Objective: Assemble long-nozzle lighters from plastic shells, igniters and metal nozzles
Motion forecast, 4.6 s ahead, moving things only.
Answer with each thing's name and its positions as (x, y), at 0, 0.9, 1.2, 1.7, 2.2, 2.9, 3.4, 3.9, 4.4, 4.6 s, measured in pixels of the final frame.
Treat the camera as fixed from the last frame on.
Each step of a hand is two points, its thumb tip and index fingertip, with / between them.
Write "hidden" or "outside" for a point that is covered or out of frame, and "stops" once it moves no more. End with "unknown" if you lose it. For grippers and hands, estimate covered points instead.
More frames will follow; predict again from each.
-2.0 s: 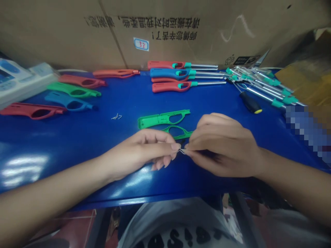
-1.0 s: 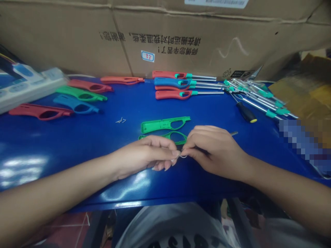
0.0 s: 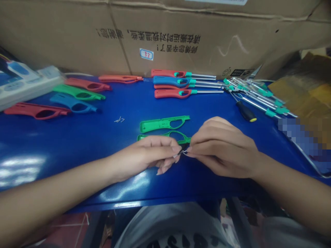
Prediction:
black igniter with white wires: (180, 152) (184, 156) (183, 158) (181, 159) (181, 152) (181, 153) (180, 150) (181, 145) (182, 138) (182, 141)
left hand: (183, 149)/(173, 160) (190, 155)/(177, 168) (187, 158)/(175, 170) (188, 159)/(176, 170) (183, 149)/(176, 162) (183, 151)/(174, 165) (181, 148)/(177, 162) (181, 144)/(175, 159) (184, 140)/(175, 155) (183, 141)/(173, 154)
right hand: (191, 153)/(190, 155) (186, 160)/(185, 153) (187, 156)/(186, 159) (188, 153)/(185, 160) (191, 146)/(186, 154) (188, 148)/(197, 161) (190, 148)/(184, 156) (191, 144)/(184, 146) (190, 143)/(188, 145) (188, 142)/(188, 149)

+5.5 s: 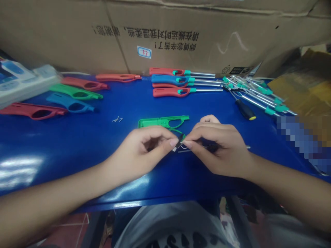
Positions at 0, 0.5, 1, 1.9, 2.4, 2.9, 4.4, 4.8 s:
black igniter with white wires: (179, 141) (179, 143) (180, 141) (177, 143) (173, 147) (181, 143) (175, 156) (174, 152)
left hand: (178, 141)/(176, 149) (177, 148)/(173, 155) (177, 143)/(178, 149) (175, 142)/(167, 156) (176, 138)/(168, 156) (179, 141)/(178, 143) (175, 161)/(175, 172) (179, 150)/(182, 163)
right hand: (187, 143)/(189, 148) (185, 146)/(186, 154) (185, 143)/(187, 149) (186, 146)/(181, 150) (181, 153)/(183, 144) (185, 144)/(188, 149) (185, 155)/(180, 156) (192, 148)/(183, 150)

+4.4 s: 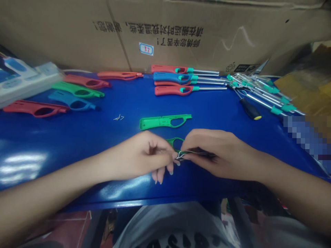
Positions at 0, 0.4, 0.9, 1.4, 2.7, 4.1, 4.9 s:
black igniter with white wires: (177, 156) (177, 151) (179, 157) (175, 153) (181, 143) (180, 150) (182, 143)
long metal nozzle: hidden hidden hidden hidden (224, 136) hidden (218, 145)
left hand: (177, 161)/(177, 173) (181, 150)/(184, 164) (177, 161)/(172, 175) (176, 157)/(174, 171) (182, 143)/(177, 158) (172, 156)/(174, 151) (162, 152)/(170, 142)
right hand: (188, 155)/(183, 156) (195, 148)/(186, 150) (190, 154)/(185, 157) (181, 155)/(184, 158) (183, 149)/(185, 152) (187, 153)/(185, 154) (189, 143)/(185, 145)

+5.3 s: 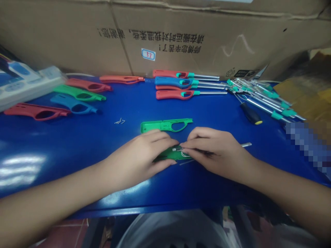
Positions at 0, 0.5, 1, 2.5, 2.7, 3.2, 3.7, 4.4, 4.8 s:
left hand: (175, 161)/(180, 148) (175, 161)/(179, 148) (176, 161)/(180, 146) (175, 154)/(181, 153) (175, 154)/(181, 151) (174, 161)/(181, 147) stops
right hand: (186, 149)/(181, 151) (191, 147)/(184, 148) (192, 146)/(186, 147) (192, 148)/(186, 148) (190, 148)/(186, 147) (191, 148)/(189, 148) (192, 146)/(196, 153) (194, 148)/(189, 148) (193, 148)/(188, 149)

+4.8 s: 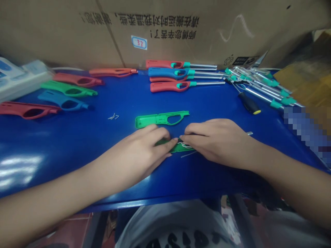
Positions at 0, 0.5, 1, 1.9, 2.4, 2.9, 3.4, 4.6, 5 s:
long metal nozzle: (228, 138) (227, 138) (225, 137) (226, 139) (226, 139) (225, 138) (219, 130) (223, 132) (226, 133)
left hand: (170, 153)/(179, 143) (170, 154)/(180, 144) (170, 153)/(177, 147) (169, 154)/(175, 146) (171, 153)/(174, 148) (171, 153)/(174, 146) (168, 155)/(176, 145) (165, 154)/(177, 146) (167, 153)/(180, 146)
right hand: (190, 141)/(184, 142) (184, 143)/(184, 142) (182, 141)/(183, 141) (184, 143)/(184, 143) (183, 142)/(184, 145) (182, 145)/(185, 147) (186, 145)/(184, 147) (188, 146)/(190, 152) (192, 144)/(190, 150)

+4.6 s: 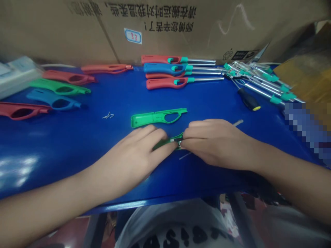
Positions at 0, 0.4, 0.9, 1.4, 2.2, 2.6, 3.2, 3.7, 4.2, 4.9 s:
green plastic lighter shell half: (165, 143) (166, 142) (166, 145) (165, 144) (166, 139) (165, 135) (167, 135) (166, 135) (166, 134) (167, 133)
black igniter with white wires: (176, 139) (176, 140) (177, 140) (176, 140) (168, 137) (167, 135) stops
left hand: (162, 153)/(175, 145) (164, 152)/(178, 145) (161, 156)/(178, 147) (160, 155)/(178, 147) (149, 150)/(169, 144) (150, 147)/(168, 142) (152, 146)/(169, 140) (152, 145)/(170, 141) (152, 143)/(169, 139) (155, 143)/(172, 137)
right hand: (186, 144)/(188, 151) (190, 142)/(188, 149) (189, 145)/(190, 152) (190, 144)/(187, 150) (204, 138)/(197, 135) (204, 131)/(200, 137) (201, 131)/(200, 134) (198, 136)/(203, 138) (200, 134)/(204, 137) (185, 140)/(178, 136)

